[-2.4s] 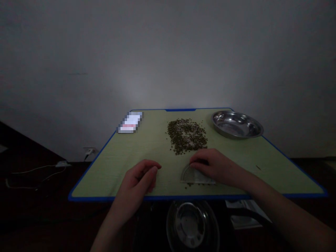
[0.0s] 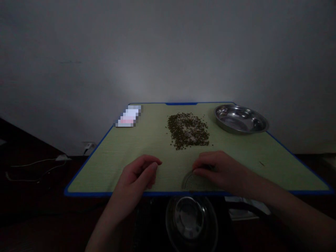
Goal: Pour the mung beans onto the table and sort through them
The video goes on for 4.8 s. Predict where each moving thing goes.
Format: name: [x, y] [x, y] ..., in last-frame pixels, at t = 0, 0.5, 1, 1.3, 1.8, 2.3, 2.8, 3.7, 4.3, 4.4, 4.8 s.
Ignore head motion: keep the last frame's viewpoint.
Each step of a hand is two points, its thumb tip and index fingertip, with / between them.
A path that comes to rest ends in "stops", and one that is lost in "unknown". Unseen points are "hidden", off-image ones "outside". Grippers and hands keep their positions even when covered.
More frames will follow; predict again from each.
clear plastic protractor: [198, 183] [198, 186] [222, 166] [214, 176] [209, 181] [225, 149] [221, 131] [199, 133] [197, 133] [197, 134] [197, 139]
left hand: [157, 164]/[160, 165] [157, 163]/[160, 165] [156, 163]/[160, 165] [156, 163]/[159, 165] [156, 164]/[160, 165] [157, 164]/[160, 166] [158, 163]/[160, 166] [167, 120]/[166, 117] [156, 115]/[156, 113] [156, 116]/[156, 115] [156, 118]/[157, 118]
right hand: [194, 171]/[193, 175] [196, 176]/[195, 183] [218, 154]/[217, 159] [209, 164]/[208, 169] [205, 168]/[203, 173] [230, 143]/[229, 144] [222, 131]/[217, 130] [204, 130]/[198, 130] [202, 131]/[197, 130] [202, 131]/[197, 131] [200, 135]/[195, 137]

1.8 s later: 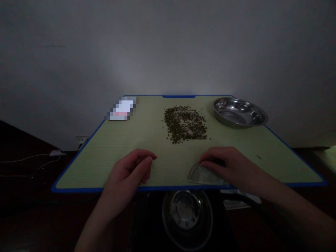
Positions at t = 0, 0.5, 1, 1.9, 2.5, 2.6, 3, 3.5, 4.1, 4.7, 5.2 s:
clear plastic protractor: [205, 175] [223, 143] [219, 125] [196, 127] [194, 127] [194, 128] [194, 133] [197, 133] [199, 133] [199, 137] [191, 133]
left hand: [151, 159]/[155, 160] [152, 159]/[155, 161] [152, 158]/[155, 161] [163, 112]/[161, 109] [151, 108]/[151, 106] [151, 109]/[152, 108] [152, 111]/[153, 111] [153, 113]/[155, 114] stops
right hand: [202, 163]/[199, 167] [229, 137]/[227, 138] [220, 124]/[215, 124] [201, 124]/[195, 124] [200, 124]/[195, 124] [199, 125]/[194, 125] [197, 129]/[192, 131] [199, 129]/[196, 132] [203, 129]/[202, 133] [201, 132]/[200, 136] [194, 127]/[193, 130]

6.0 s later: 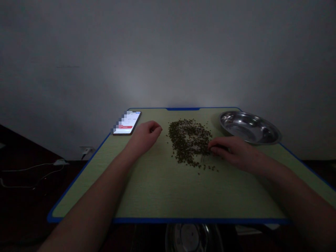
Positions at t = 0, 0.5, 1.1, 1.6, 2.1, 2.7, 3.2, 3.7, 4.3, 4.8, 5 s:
clear plastic protractor: [208, 155] [205, 153] [225, 161] [217, 158] [218, 159] [220, 158] [221, 160] [221, 161] [224, 154] [228, 152] [227, 153]
right hand: [212, 149]/[209, 153] [208, 148]/[205, 151] [232, 154]/[226, 156] [223, 152]/[218, 154] [224, 153]/[217, 154] [228, 151]/[221, 152] [228, 154]/[220, 155] [227, 154]/[221, 155] [231, 149]/[225, 149] [237, 147]/[231, 146] [235, 149]/[229, 148]

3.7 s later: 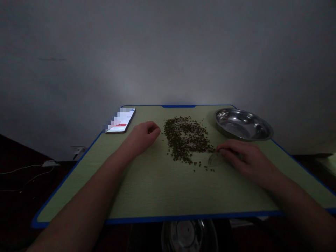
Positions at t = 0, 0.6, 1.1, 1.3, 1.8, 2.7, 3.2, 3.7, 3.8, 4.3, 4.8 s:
clear plastic protractor: [216, 157] [219, 151] [223, 149] [222, 150] [220, 154] [214, 162] [207, 161] [203, 162] [201, 163] [198, 167] [194, 171]
small bunch of mung beans: hidden hidden hidden hidden [204, 167] [206, 168] [206, 169] [202, 170] [201, 171] [201, 179] [198, 180]
right hand: [222, 151]/[216, 152] [226, 146]/[220, 146] [232, 144]/[226, 143] [230, 146]/[224, 145] [225, 147]/[221, 149] [213, 151]/[211, 155] [206, 150]/[202, 153] [201, 152]/[198, 155] [199, 153]/[197, 156] [196, 157]/[194, 161] [192, 159]/[189, 165]

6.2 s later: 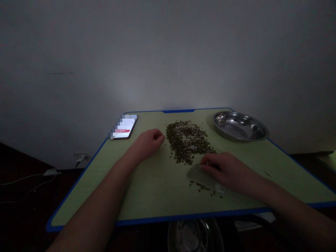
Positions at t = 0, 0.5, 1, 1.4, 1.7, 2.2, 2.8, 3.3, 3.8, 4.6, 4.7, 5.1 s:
clear plastic protractor: [204, 179] [199, 185] [218, 182] [209, 187] [205, 186] [203, 193] [204, 200] [204, 202] stops
small bunch of mung beans: [205, 190] [204, 194] [204, 195] [205, 198] [204, 199] [204, 205] [205, 211] [204, 213] hidden hidden hidden hidden
right hand: [202, 166]/[202, 171] [193, 174]/[193, 178] [215, 169]/[214, 174] [207, 174]/[208, 179] [201, 175]/[201, 178] [198, 181]/[198, 185] [197, 188]/[198, 190] [197, 190]/[197, 192] stops

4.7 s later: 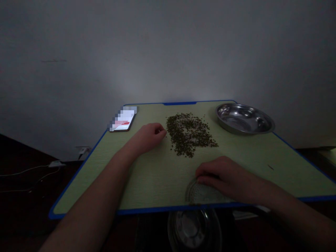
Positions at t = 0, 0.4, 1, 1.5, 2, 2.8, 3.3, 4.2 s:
clear plastic protractor: [204, 194] [204, 194] [205, 194] [208, 188] [226, 142] [200, 152] [204, 153] [202, 150]
right hand: [197, 180]/[197, 184] [197, 180]/[197, 185] [198, 180]/[197, 185] [205, 177]/[205, 182] [231, 138]/[229, 140] [203, 145]/[202, 148] [208, 148]/[206, 152] [204, 144]/[203, 147]

